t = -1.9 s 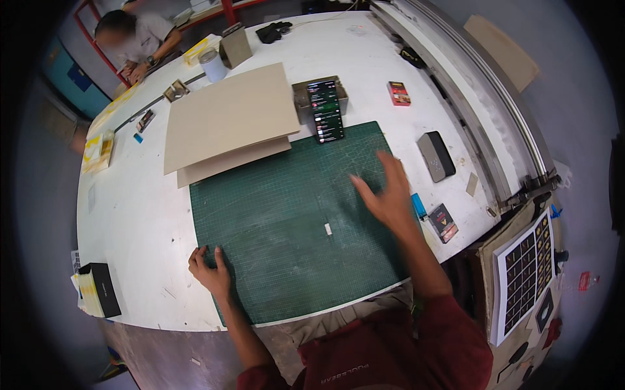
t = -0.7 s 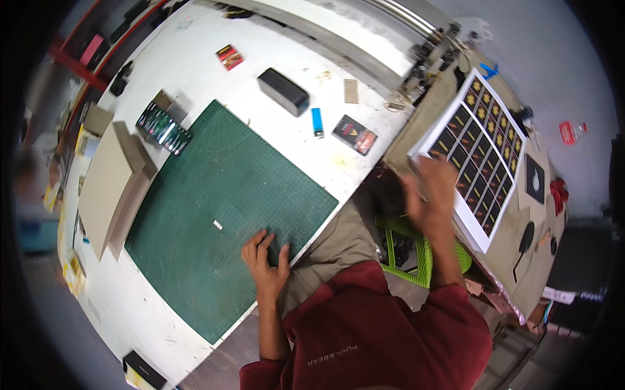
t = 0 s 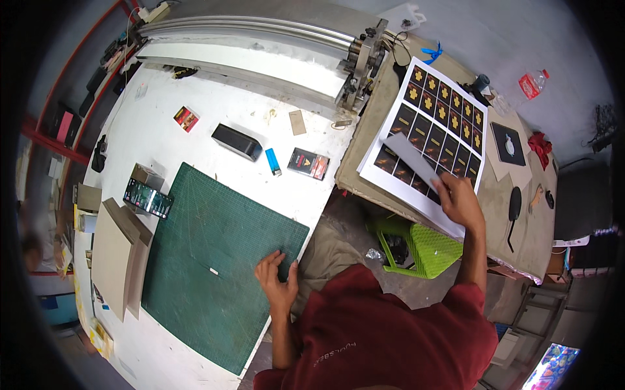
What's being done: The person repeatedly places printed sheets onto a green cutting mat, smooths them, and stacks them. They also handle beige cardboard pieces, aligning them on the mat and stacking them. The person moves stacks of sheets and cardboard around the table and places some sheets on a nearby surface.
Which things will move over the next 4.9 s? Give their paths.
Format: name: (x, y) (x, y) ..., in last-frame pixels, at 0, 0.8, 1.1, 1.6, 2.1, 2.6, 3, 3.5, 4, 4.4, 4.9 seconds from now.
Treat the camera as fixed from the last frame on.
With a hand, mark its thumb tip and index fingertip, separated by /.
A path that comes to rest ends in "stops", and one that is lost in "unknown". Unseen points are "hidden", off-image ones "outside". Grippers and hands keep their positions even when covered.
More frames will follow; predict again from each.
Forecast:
printed sheet with black and gold labels: (437, 136) outside outside outside outside (287, 41) (258, 72) (226, 132) (185, 337) (239, 300) (234, 311)
left hand: (294, 264)/(283, 257) (273, 249)/(262, 243) (275, 243)/(263, 237) (272, 169)/(264, 157) (306, 43)/(308, 55) (280, 83)/(279, 93) (238, 129)/(238, 136) (189, 209)/(191, 205) outside/(174, 381) (213, 370)/(204, 363) (253, 318)/(237, 315)
right hand: (433, 188)/(440, 192) outside (319, 11)/(322, 11) (340, 23)/(342, 10) (319, 15)/(319, 11) (358, 26)/(359, 12) (369, 106)/(368, 85) (345, 100)/(342, 79) (295, 204)/(270, 208) (212, 230)/(207, 224) (176, 261)/(164, 255)

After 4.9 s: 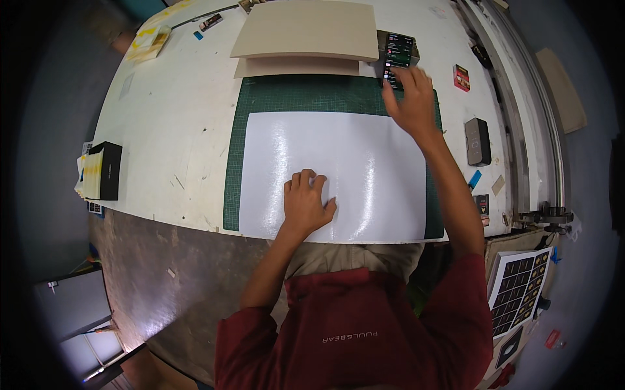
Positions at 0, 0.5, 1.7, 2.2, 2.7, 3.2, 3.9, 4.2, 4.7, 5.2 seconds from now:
beige cardboard piece: (307, 29) (307, 29) (307, 29) (307, 29) (311, 25) (423, 46) (412, 183) (395, 165) (385, 162) (385, 166)
left hand: (330, 200)/(324, 179) (329, 200)/(321, 180) (335, 193)/(327, 171) (334, 195)/(326, 173) (336, 198)/(328, 175) (331, 195)/(322, 176) (377, 181)/(377, 158) (360, 160)/(357, 149) (355, 198)/(349, 166) (357, 204)/(349, 172)
right hand: (384, 89)/(389, 73) (355, 59)/(352, 46) (394, 54)/(411, 42) (394, 57)/(413, 45) (351, 59)/(352, 44) (479, 110)/(481, 96) (471, 180)/(472, 165) (436, 196)/(441, 178) (419, 187)/(428, 172) (419, 190)/(427, 176)

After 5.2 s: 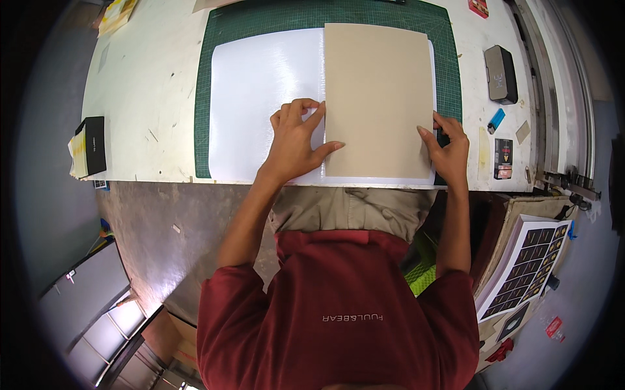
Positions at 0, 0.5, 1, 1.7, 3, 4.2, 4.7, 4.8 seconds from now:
left hand: (338, 146)/(326, 106) (333, 149)/(319, 112) (333, 150)/(319, 111) (332, 151)/(319, 110) (331, 148)/(324, 108) (330, 144)/(324, 102) (356, 163)/(360, 103) (358, 159)/(361, 98)
right hand: (422, 130)/(432, 113) (417, 134)/(428, 117) (418, 137)/(428, 120) (416, 137)/(427, 121) (413, 134)/(426, 117) (367, 132)/(387, 93) (369, 129)/(388, 92) (380, 120)/(399, 88)

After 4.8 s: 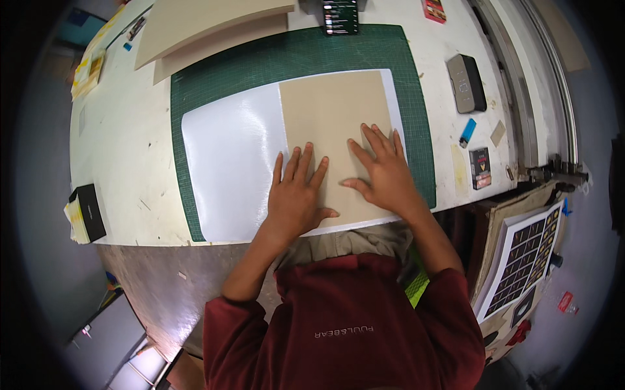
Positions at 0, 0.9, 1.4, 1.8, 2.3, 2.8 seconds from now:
printed sheet with black and gold labels: (286, 151) (299, 166) (356, 138) (344, 145) (352, 147) (358, 144)
beige cardboard piece: (338, 146) (340, 163) hidden hidden hidden hidden
left hand: (334, 215)/(326, 159) (201, 208)/(204, 220) (334, 199)/(309, 149) (347, 176)/(308, 138) (359, 177)/(322, 137) (345, 144)/(311, 106)
right hand: (347, 177)/(361, 140) (360, 217)/(371, 194) (412, 196)/(414, 181) (415, 183)/(423, 162) (366, 204)/(373, 159) (362, 199)/(377, 156)

